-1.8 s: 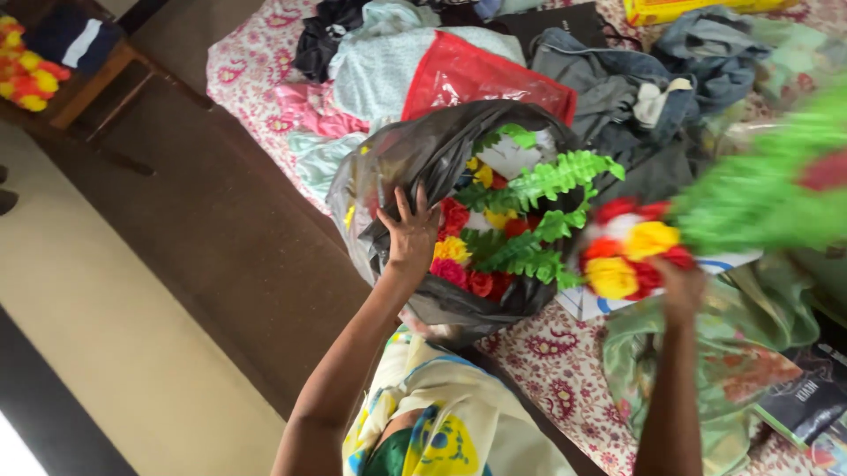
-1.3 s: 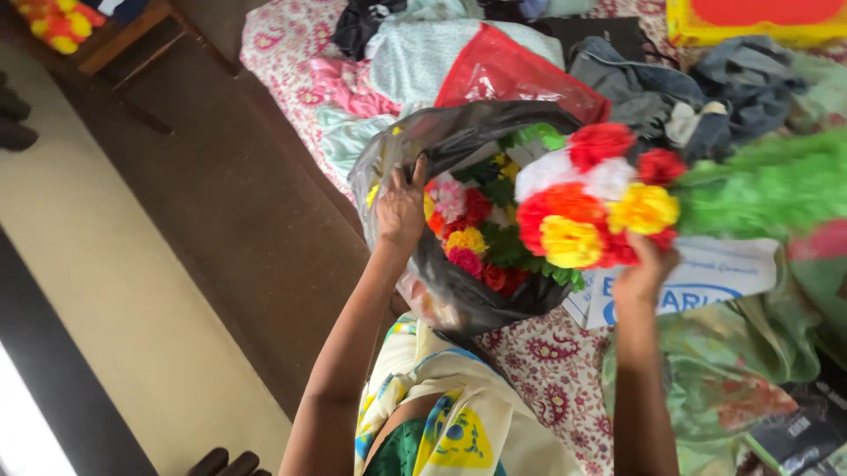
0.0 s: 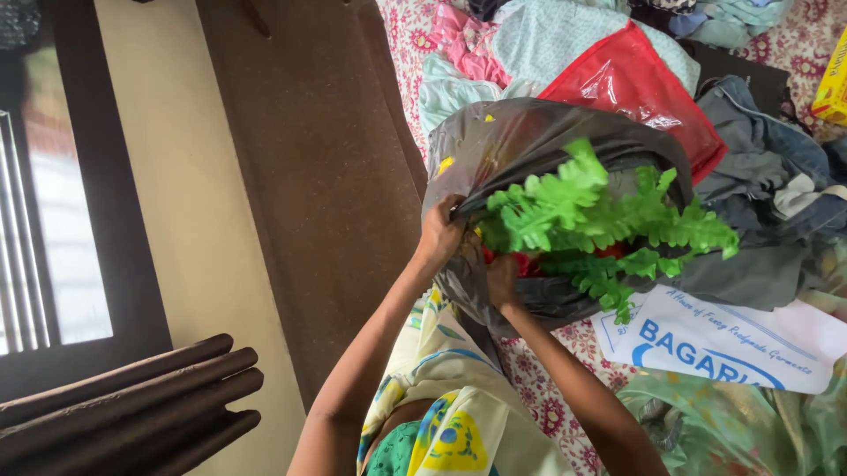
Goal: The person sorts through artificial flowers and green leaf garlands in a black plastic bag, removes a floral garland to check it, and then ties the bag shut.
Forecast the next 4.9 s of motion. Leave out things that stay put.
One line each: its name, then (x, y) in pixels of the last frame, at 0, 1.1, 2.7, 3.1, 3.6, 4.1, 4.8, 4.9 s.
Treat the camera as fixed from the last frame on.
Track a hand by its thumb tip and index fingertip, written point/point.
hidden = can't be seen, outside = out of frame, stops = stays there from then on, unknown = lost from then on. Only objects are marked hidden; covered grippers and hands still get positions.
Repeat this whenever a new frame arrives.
black plastic bag: (549, 212) (522, 222) (543, 227) (541, 234) (709, 220) (788, 252) (661, 293) (668, 297)
artificial flower bouquet with fern leaves: (549, 231) (538, 233) (559, 261) (559, 261) hidden hidden hidden hidden
left hand: (463, 214)/(467, 201) (454, 198)/(459, 186) (548, 168)/(552, 158) (544, 149)/(546, 149) (574, 53)/(600, 32) (667, 112)/(698, 92) (563, 202)/(575, 208) (586, 222)/(586, 213)
right hand: (477, 252)/(487, 235) (482, 224)/(474, 216) (603, 301)/(608, 297) (632, 316)/(624, 309) outside unknown

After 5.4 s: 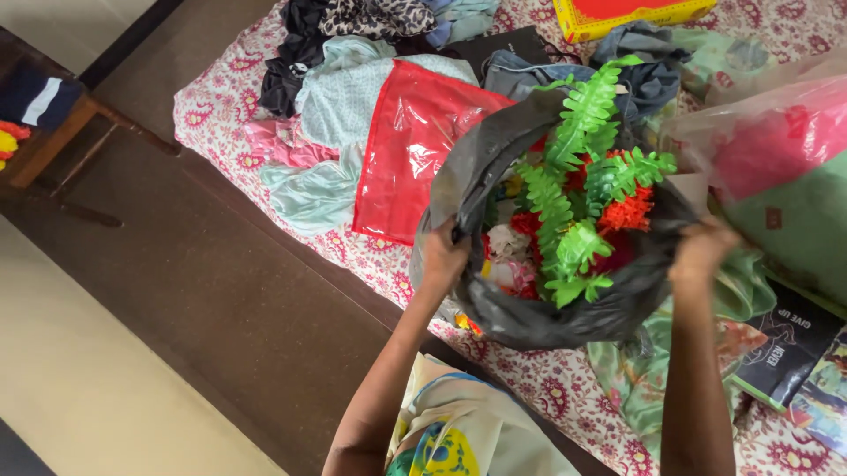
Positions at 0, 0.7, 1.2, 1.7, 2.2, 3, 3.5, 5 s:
black plastic bag: (549, 222) (561, 223) (569, 232) (558, 230) (542, 238) (546, 234) (544, 223) (553, 238)
left hand: (468, 236)/(457, 210) (425, 211)/(449, 210) (505, 246)/(503, 268) (472, 224)/(464, 196) (428, 161)/(435, 153) (468, 186)/(459, 167) (447, 138)/(456, 136) (449, 169)/(453, 165)
right hand: (691, 228)/(695, 233) (704, 255)/(704, 250) (558, 219)/(575, 228) (535, 143)/(541, 159) (453, 143)/(450, 153) (504, 194)/(507, 167) (523, 209)/(528, 214) (527, 199)/(527, 192)

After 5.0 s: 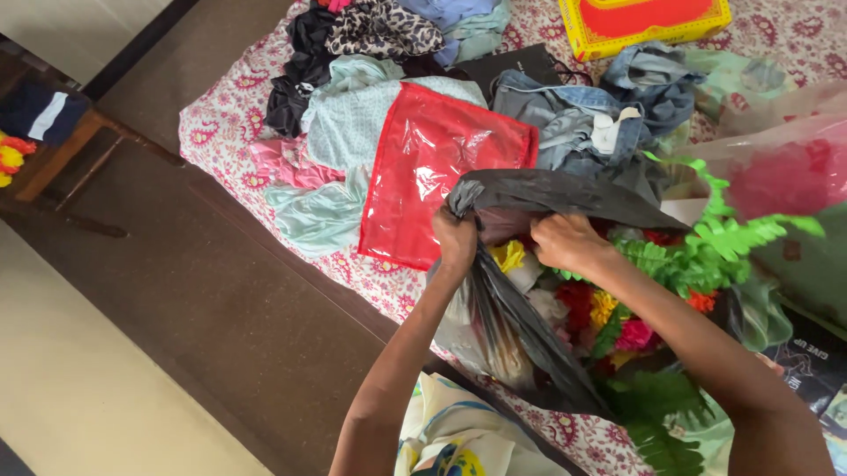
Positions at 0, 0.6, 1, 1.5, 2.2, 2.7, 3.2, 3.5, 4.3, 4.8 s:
red artificial flower on a stem: hidden (543, 237) (541, 255) (548, 260) (528, 278) (613, 239) (585, 246) (569, 245) (558, 252) (571, 237)
left hand: (468, 210)/(472, 206) (468, 210)/(468, 203) (516, 230)/(501, 223) (511, 220)/(514, 218) (490, 216)/(494, 216) (462, 208)/(454, 201) (540, 245)/(558, 213) (528, 249)/(536, 239) (537, 263)/(540, 253) (531, 262)/(546, 242)
right hand: (547, 244)/(547, 236) (533, 244)/(539, 226) (536, 262)/(539, 245) (550, 267)/(547, 243) (548, 283)/(534, 266) (610, 243)/(610, 238) (581, 251)/(591, 238) (589, 268)/(592, 235) (575, 272)/(575, 254) (609, 238)/(607, 224)

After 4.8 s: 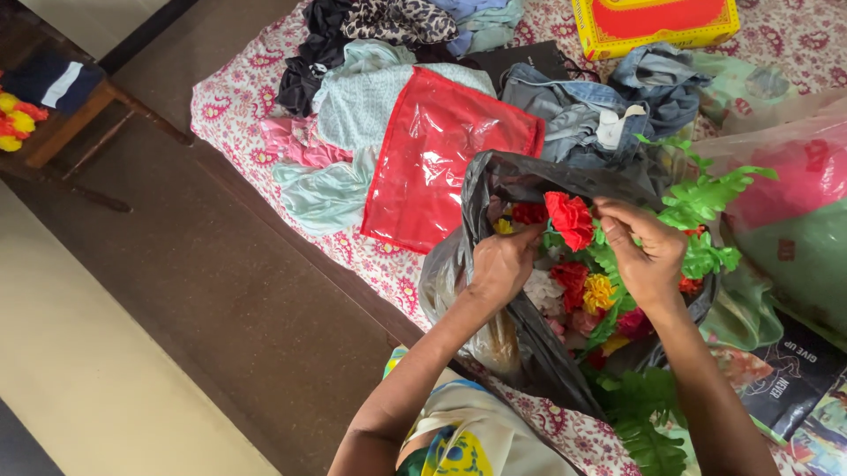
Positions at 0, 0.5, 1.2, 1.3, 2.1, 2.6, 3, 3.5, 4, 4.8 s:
black plastic bag: (562, 275) (562, 275) (562, 275) (562, 275) (548, 286) (537, 289) (528, 285) (515, 290) (515, 290) (543, 314)
red artificial flower on a stem: (569, 219) (573, 232) (532, 220) (507, 237) (585, 198) (461, 201) (461, 201) (447, 242) (469, 234) (532, 209)
small white vase with yellow flower: hidden hidden hidden hidden (494, 258) (495, 268) (503, 272) (515, 281) stops
left hand: (529, 245)/(544, 226) (529, 249)/(548, 232) (512, 248)/(513, 239) (511, 253)/(510, 243) (496, 284)/(473, 231) (506, 292)/(466, 237) (516, 300)/(487, 245) (416, 271)/(405, 256) (416, 282)/(393, 249) (487, 254)/(484, 228)
right hand: (606, 220)/(604, 206) (575, 236)/(582, 211) (518, 245)/(522, 241) (518, 243)/(519, 235) (565, 231)/(568, 225) (520, 242)/(522, 242) (487, 204)/(486, 201) (463, 243)/(461, 242) (449, 271)/(453, 273) (508, 245)/(505, 227)

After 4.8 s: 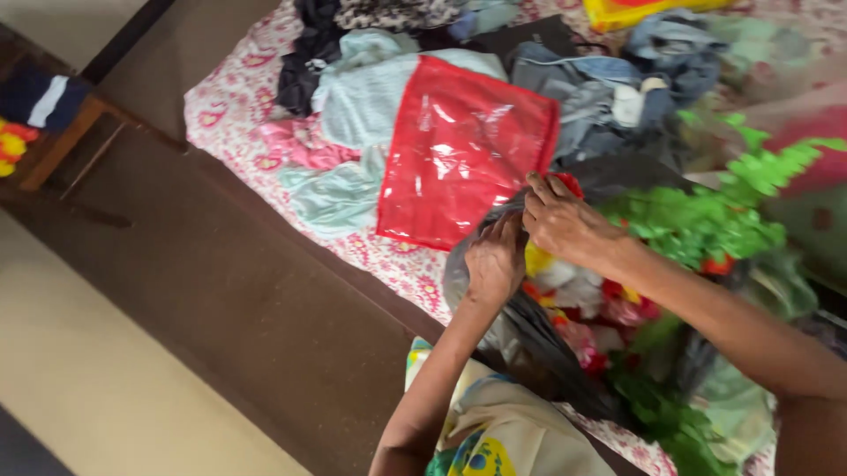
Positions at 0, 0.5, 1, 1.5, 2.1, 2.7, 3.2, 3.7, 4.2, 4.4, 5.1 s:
black plastic bag: (589, 294) (619, 283) (619, 283) (619, 283) (619, 283) (619, 283) (619, 283) (619, 283) (619, 283) (619, 283) (628, 275)
red artificial flower on a stem: (565, 188) (633, 215) (665, 210) (642, 219) (630, 223) (577, 244) (579, 246) (577, 240) (564, 246) (563, 247) (560, 235)
small white vase with yellow flower: (549, 268) (549, 268) (549, 268) (583, 256) (573, 257) (561, 270) (561, 271) (558, 269) (554, 268) stops
left hand: (522, 238)/(517, 211) (567, 253)/(579, 240) (543, 248)/(539, 227) (590, 272)/(548, 218) (576, 269)/(548, 234) (562, 279)/(539, 247) (559, 280)/(541, 248) (558, 277)/(538, 244) (560, 272)/(536, 243) (556, 271)/(537, 241) (506, 230)/(465, 200)
right hand: (544, 227)/(539, 209) (598, 248)/(592, 246) (622, 224)/(619, 227) (606, 228)/(607, 227) (594, 235)/(598, 229) (558, 251)/(568, 240) (564, 255)/(571, 252) (576, 261)/(589, 234) (573, 259)/(572, 241) (564, 263)/(572, 238) (552, 265)/(578, 229)

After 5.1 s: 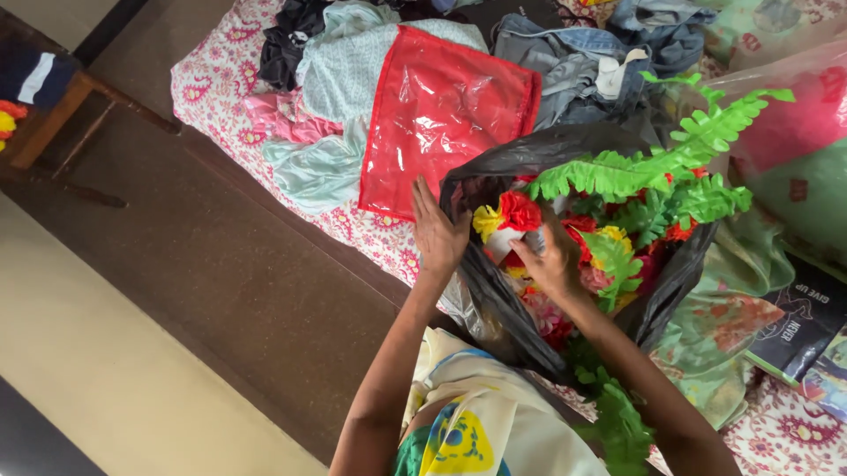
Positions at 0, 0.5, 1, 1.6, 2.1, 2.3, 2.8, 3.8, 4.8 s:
black plastic bag: (572, 249) (567, 235) (569, 235) (568, 241) (576, 254) (569, 255) (541, 233) (479, 237) hidden
red artificial flower on a stem: (519, 212) (472, 219) (482, 212) (499, 200) (499, 200) (499, 200) (499, 200) hidden hidden
small white vase with yellow flower: (500, 239) (491, 234) (485, 230) (490, 235) (490, 235) (490, 235) (490, 235) hidden hidden
left hand: (467, 206)/(422, 174) (438, 206)/(440, 203) (431, 209)/(435, 208) (441, 201)/(446, 198) (463, 230)/(453, 215) (445, 250)/(426, 226) (402, 284)/(401, 265) (259, 232)/(241, 218) (127, 169)/(115, 165)
right hand: (511, 242)/(536, 205) (490, 235)/(494, 213) (503, 222)/(517, 207) (589, 320)/(590, 271) (634, 329)/(644, 314) (554, 317)/(568, 289) (477, 341)/(488, 317) (336, 203)/(339, 196) (197, 158)/(201, 153)

